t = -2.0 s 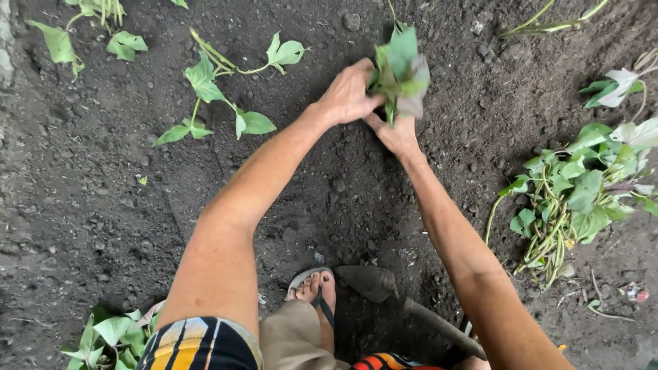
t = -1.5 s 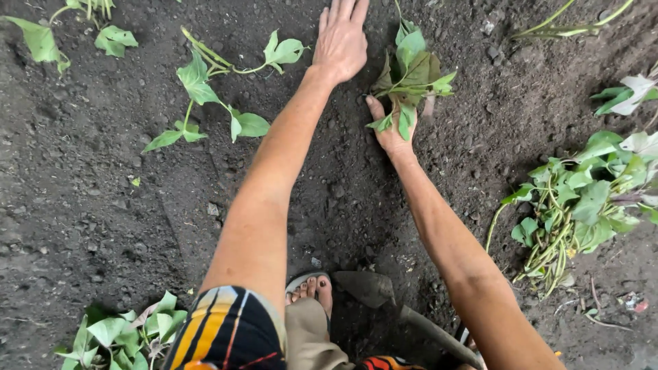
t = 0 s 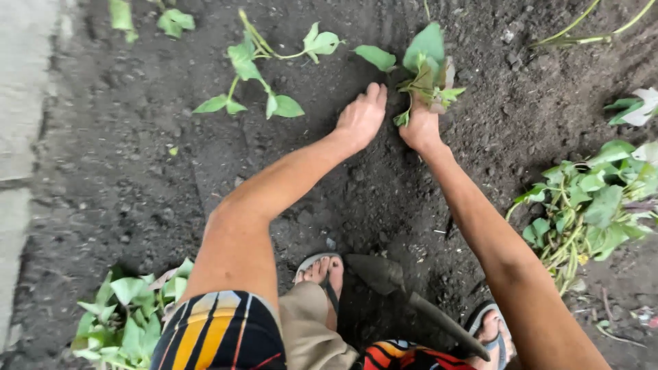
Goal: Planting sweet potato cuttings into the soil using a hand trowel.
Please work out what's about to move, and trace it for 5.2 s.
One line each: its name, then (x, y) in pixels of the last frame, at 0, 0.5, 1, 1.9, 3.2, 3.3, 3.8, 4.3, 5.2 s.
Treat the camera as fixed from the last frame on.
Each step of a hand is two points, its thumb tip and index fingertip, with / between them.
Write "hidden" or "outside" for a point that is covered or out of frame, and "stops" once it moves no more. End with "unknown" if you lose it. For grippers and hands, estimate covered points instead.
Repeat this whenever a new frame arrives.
large bundle of long sweet potato cuttings: (586, 211) (586, 211) (586, 211) (586, 211) (586, 211) (586, 211) (586, 211) (592, 209) (619, 218)
left hand: (381, 106)/(384, 87) (357, 148)/(364, 141) (383, 114)/(388, 81) (387, 106)/(381, 97) (480, 203)/(479, 189) (496, 209)/(502, 188) (534, 240)/(529, 217) (567, 240)/(542, 208) (614, 284)/(563, 238)
right hand: (398, 114)/(410, 85) (393, 159)/(391, 145) (402, 105)/(413, 83) (390, 127)/(396, 103) outside outside outside outside (575, 260)/(577, 241)

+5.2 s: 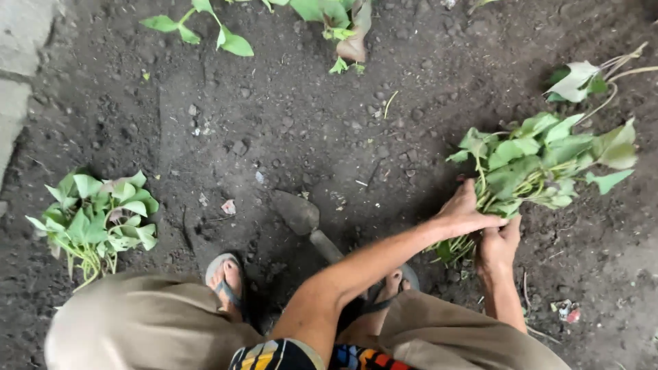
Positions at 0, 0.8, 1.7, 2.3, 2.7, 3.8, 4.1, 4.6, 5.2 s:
hand trowel: (315, 234) (315, 234) (361, 174) (484, 190) (492, 139) (485, 175) (457, 161) (491, 149) (466, 158)
large bundle of long sweet potato cuttings: (529, 170) hidden (182, 103) (192, 111) stops
right hand: (482, 208)/(490, 192) (252, 173)/(252, 152) (361, 207)/(381, 202) (510, 230)/(499, 186) (529, 145)/(522, 142) (487, 226)/(503, 177) (452, 215)/(467, 173) (485, 197)/(501, 160) (463, 204)/(478, 171)

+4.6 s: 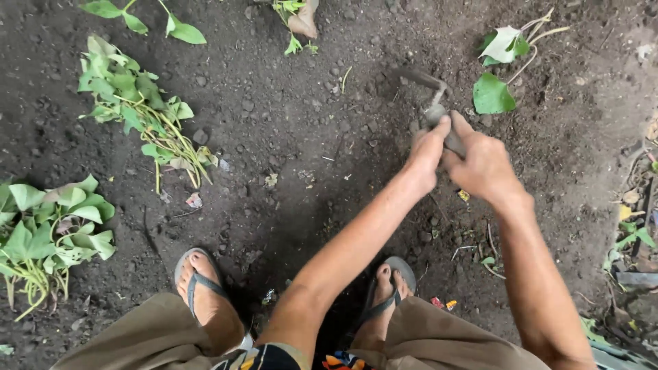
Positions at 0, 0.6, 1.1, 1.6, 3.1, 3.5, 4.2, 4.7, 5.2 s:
hand trowel: (436, 107) (418, 122) (406, 72) (418, 111) (456, 106) (411, 131) (418, 119) (421, 103) (434, 109)
left hand: (452, 110)/(440, 128) (433, 126)/(424, 140) (444, 108)/(445, 75) (442, 151)/(457, 133) (457, 122)/(471, 99) (450, 174)/(453, 152) (447, 164)/(457, 141) (439, 146)/(446, 128) (460, 156)/(463, 139)
right hand: (437, 152)/(446, 118) (420, 164)/(429, 132) (438, 108)/(438, 109) (461, 162)/(453, 169) (451, 135)/(461, 136) (431, 175)/(442, 173) (436, 164)/(443, 165) (425, 151)/(434, 148) (440, 177)/(441, 158)

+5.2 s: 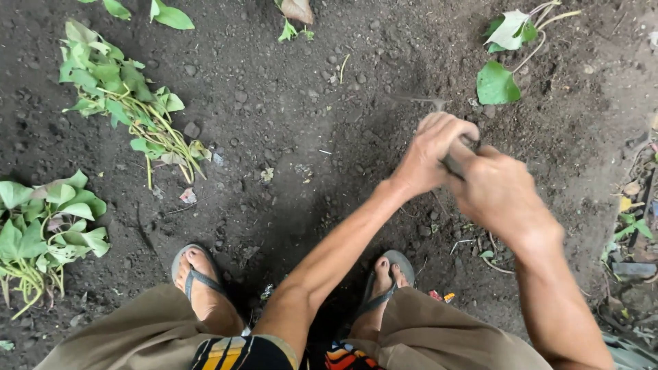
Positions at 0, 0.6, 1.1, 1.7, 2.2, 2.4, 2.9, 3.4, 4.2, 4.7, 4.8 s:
hand trowel: (440, 111) (442, 74) (425, 119) (513, 164) (571, 160) (553, 135) (522, 168) (510, 169) (536, 147) (546, 134) (540, 141)
left hand: (465, 158)/(469, 142) (470, 129)/(471, 108) (431, 170)/(439, 150) (499, 220)/(534, 205) (541, 221)/(587, 207) (543, 200)/(578, 173) (519, 227)/(535, 206) (509, 225)/(521, 206) (531, 200)/(561, 173) (554, 179)/(572, 165) (541, 184)/(557, 172)
right hand: (444, 182)/(445, 162) (440, 141)/(452, 130) (419, 177)/(426, 166) (481, 236)/(502, 205) (546, 224)/(559, 196) (525, 195)/(537, 181) (499, 232)/(515, 213) (477, 234)/(499, 209) (529, 199)/(537, 182) (553, 187)/(547, 179) (538, 199)/(541, 185)

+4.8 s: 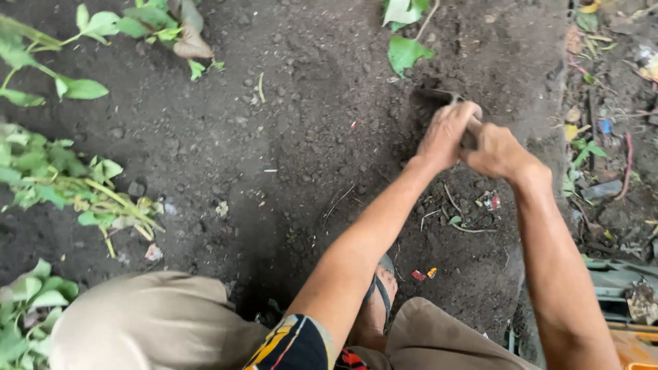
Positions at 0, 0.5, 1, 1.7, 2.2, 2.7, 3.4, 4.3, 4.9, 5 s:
hand trowel: (450, 99) (458, 94) (415, 96) (337, 86) (324, 77) (330, 70) (323, 67) (202, 208) (193, 231) (193, 231)
left hand: (470, 137)/(477, 122) (490, 130)/(493, 127) (458, 149)/(470, 121) (373, 126)/(381, 105) (367, 101)/(366, 89) (381, 96)/(375, 80) (369, 94)/(371, 85) (138, 158)/(139, 154) (154, 222)/(147, 223) (153, 219)/(148, 218)
right hand: (462, 153)/(463, 139) (476, 148)/(474, 129) (462, 179)/(453, 122) (369, 137)/(364, 118) (367, 118)/(369, 121) (371, 112)/(370, 114) (366, 115)/(354, 105) (247, 217)/(235, 201) (294, 252)/(303, 248) (266, 249)/(280, 244)

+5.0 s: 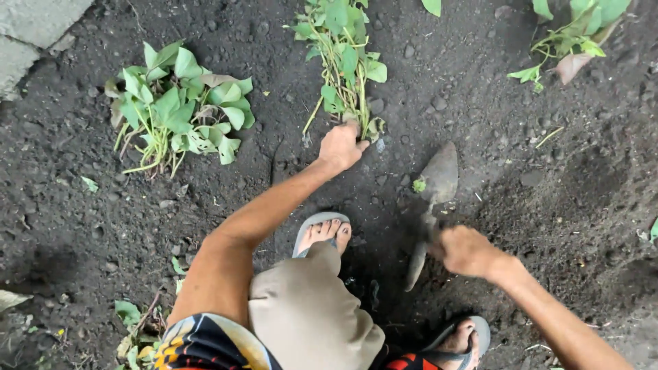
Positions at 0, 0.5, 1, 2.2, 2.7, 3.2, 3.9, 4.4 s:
small bunch of thin sweet potato cuttings: hidden (357, 135) (438, 102) (356, 133) (361, 106) (345, 125) (402, 74) (353, 83)
left hand: (365, 144)/(356, 136) (362, 143)/(354, 140) (367, 107)/(356, 97) (321, 134)/(321, 134) (277, 133)/(276, 128) (327, 156)/(335, 151) (307, 139)/(298, 138) (349, 115)/(345, 116)
right hand: (434, 258)/(439, 262) (361, 152)/(359, 148) (410, 121)/(411, 122) (351, 151)/(350, 150) (343, 133)/(345, 131) (335, 143)/(336, 140) (380, 108)/(379, 109) (346, 120)/(345, 124)

